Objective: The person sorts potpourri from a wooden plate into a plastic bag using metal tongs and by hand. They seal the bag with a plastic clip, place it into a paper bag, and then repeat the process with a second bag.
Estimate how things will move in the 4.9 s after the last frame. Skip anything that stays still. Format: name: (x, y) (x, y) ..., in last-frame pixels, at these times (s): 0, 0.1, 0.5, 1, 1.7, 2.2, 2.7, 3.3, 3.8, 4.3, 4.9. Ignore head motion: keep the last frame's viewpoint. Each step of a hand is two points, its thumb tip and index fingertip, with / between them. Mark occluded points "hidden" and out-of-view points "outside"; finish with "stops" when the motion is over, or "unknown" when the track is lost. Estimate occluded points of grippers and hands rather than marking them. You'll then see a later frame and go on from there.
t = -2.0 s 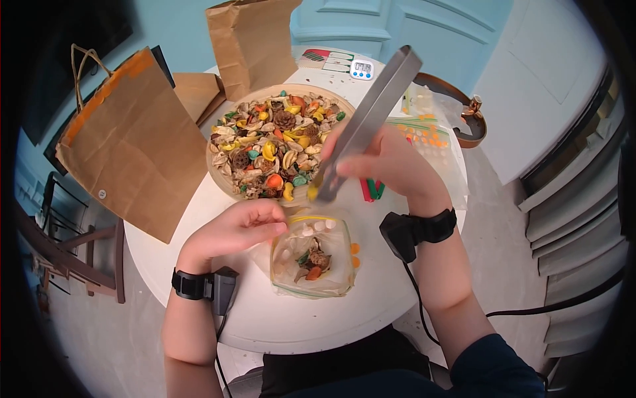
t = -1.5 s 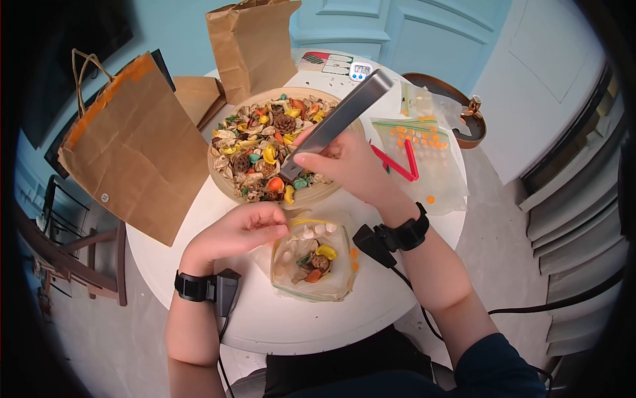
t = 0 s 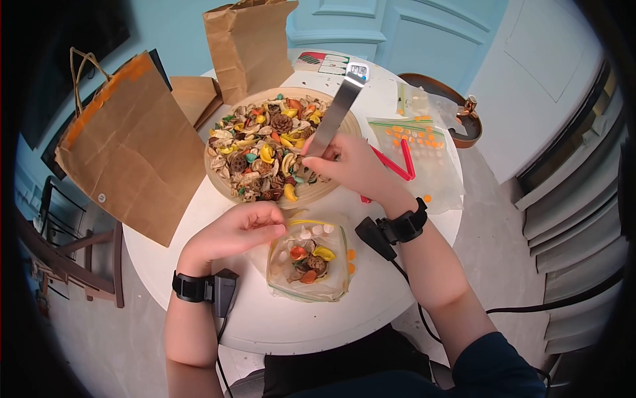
metal tongs: (334, 119) (345, 117) (357, 138) (346, 120) (353, 132) (351, 111) (360, 125) (359, 112) (380, 100) (374, 109) (381, 104)
green dried pod: hidden hidden (313, 244) (322, 255) stops
right hand: (308, 166)/(308, 155) (314, 157)/(312, 145) (334, 194)/(322, 171) (327, 159)/(326, 146) (330, 184)/(320, 168) (328, 149)/(329, 138) (335, 169)/(325, 153) (334, 143)/(338, 133) (345, 123)/(345, 116) (341, 126)/(347, 112) (347, 118)/(347, 109)

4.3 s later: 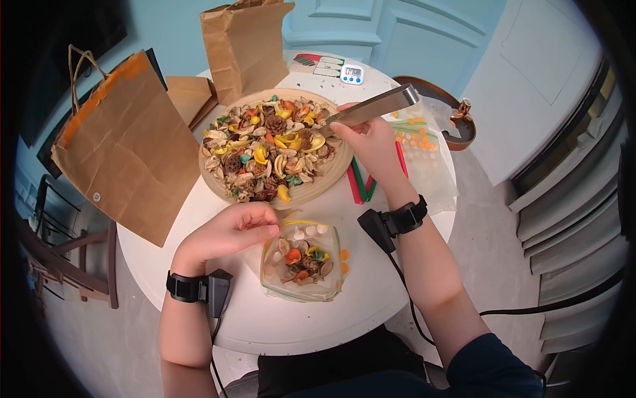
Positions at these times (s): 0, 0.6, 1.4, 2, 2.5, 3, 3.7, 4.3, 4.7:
metal tongs: (368, 110) (375, 106) (363, 112) (376, 104) (365, 112) (348, 118) (350, 150) (369, 110) (375, 104)
pale yellow dried husk: (315, 143) (315, 143) (315, 143) (308, 139) (298, 276) stops
right hand: (335, 127)/(341, 114) (341, 119)/(341, 111) (333, 135)/(337, 121) (340, 125)/(337, 113) (329, 147)/(323, 128) (324, 148)/(330, 134) (332, 197)/(310, 169) (342, 131)/(352, 121) (345, 126)/(349, 120)

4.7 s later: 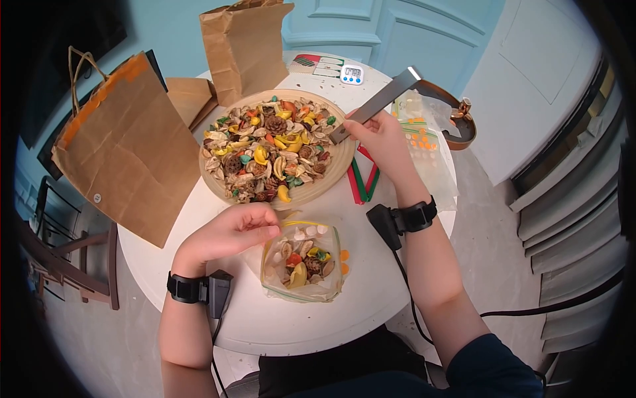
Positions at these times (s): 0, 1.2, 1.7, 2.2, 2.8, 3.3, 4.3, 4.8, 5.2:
metal tongs: (375, 104) (348, 114) (347, 116) (350, 139) (351, 119) (347, 118) (343, 117) (325, 136) (331, 131)
left hand: (277, 232)/(275, 236) (277, 231)/(276, 235) (278, 231)/(276, 235) (277, 231)/(276, 235) (278, 232)/(276, 236) (277, 231)/(276, 235) (276, 232)/(276, 235) (266, 177)/(279, 163) (319, 155)/(325, 143)
right hand: (345, 126)/(349, 120) (326, 157)/(329, 142) (326, 151)/(330, 139) (330, 187)/(314, 165) (321, 142)/(325, 126) (321, 141)/(322, 129) (342, 114)/(318, 134) (324, 143)/(307, 163) (324, 147)/(296, 150)

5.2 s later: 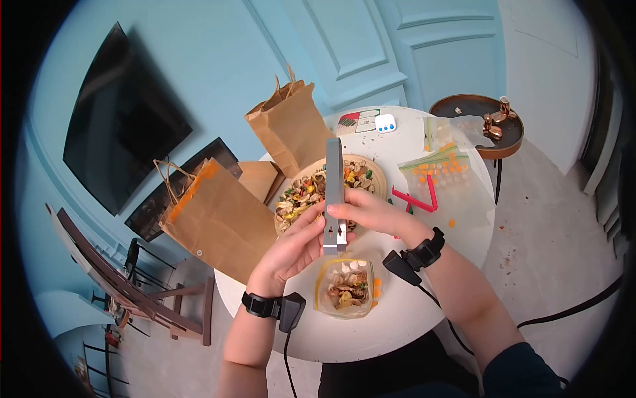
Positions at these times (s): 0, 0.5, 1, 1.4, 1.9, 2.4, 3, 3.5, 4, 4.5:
metal tongs: (335, 195) (323, 213) (264, 206) (269, 202) (287, 186) (289, 185) (295, 222) (327, 166) (335, 171) (294, 210)
left hand: (322, 214)/(338, 202) (311, 237)/(325, 209) (260, 216)/(267, 203) (272, 207)/(274, 197) (296, 194)/(292, 187) (299, 196)/(294, 187) (309, 240)/(307, 219) (337, 183)/(332, 170) (342, 189)/(339, 173) (306, 225)/(303, 205)
right hand: (327, 208)/(321, 211) (319, 223)/(315, 217) (354, 251)/(369, 246) (347, 227)/(359, 231) (363, 205)/(368, 207) stops

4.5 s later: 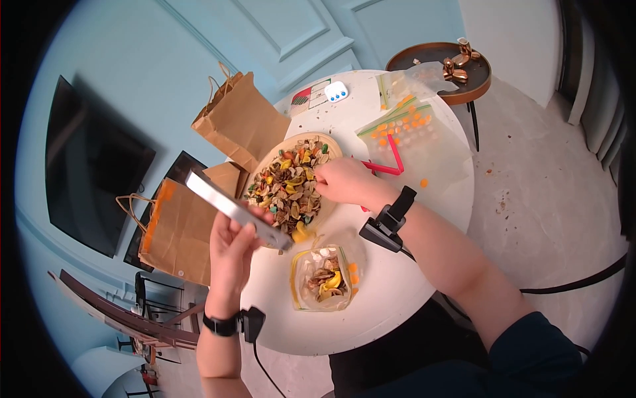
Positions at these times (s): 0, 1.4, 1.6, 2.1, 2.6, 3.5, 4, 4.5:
metal tongs: (238, 212) (269, 213) (276, 219) (314, 135) (328, 131) (312, 161) (282, 196) (275, 197)
left hand: (253, 225)/(248, 204) (273, 220)/(268, 199) (267, 223)/(264, 202) (301, 273)/(300, 263) (295, 253)/(291, 256) (268, 232)/(276, 227) (274, 237)/(265, 208) (257, 228)/(259, 212)
right hand: (319, 186)/(328, 185) (285, 241)/(291, 224) (293, 243)/(295, 236) (304, 135)/(307, 153) (315, 127)/(314, 144) (308, 134)/(297, 156) (286, 158)/(269, 185) (280, 163)/(264, 188)

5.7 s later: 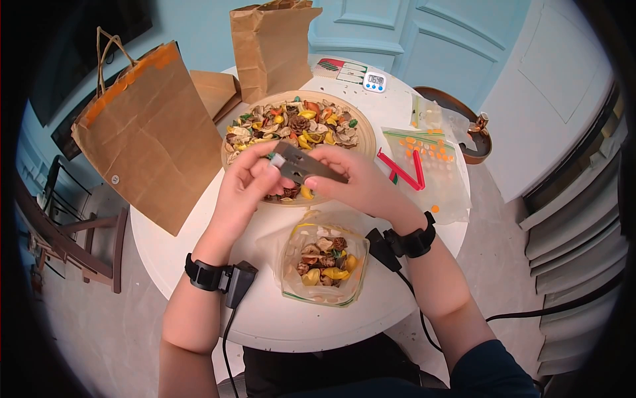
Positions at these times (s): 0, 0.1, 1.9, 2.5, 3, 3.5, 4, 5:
metal tongs: (323, 173) (329, 172) (363, 156) (368, 153) (367, 153) stops
left hand: (272, 164)/(283, 149) (253, 153)/(274, 144) (256, 150)/(270, 159) unknown
right hand: (308, 185)/(305, 172) (313, 171)/(309, 165) (372, 112)/(353, 115) (386, 106)/(357, 116) (386, 107)/(359, 118) (381, 109)/(359, 119) (379, 110)/(351, 118) (376, 109)/(355, 120)

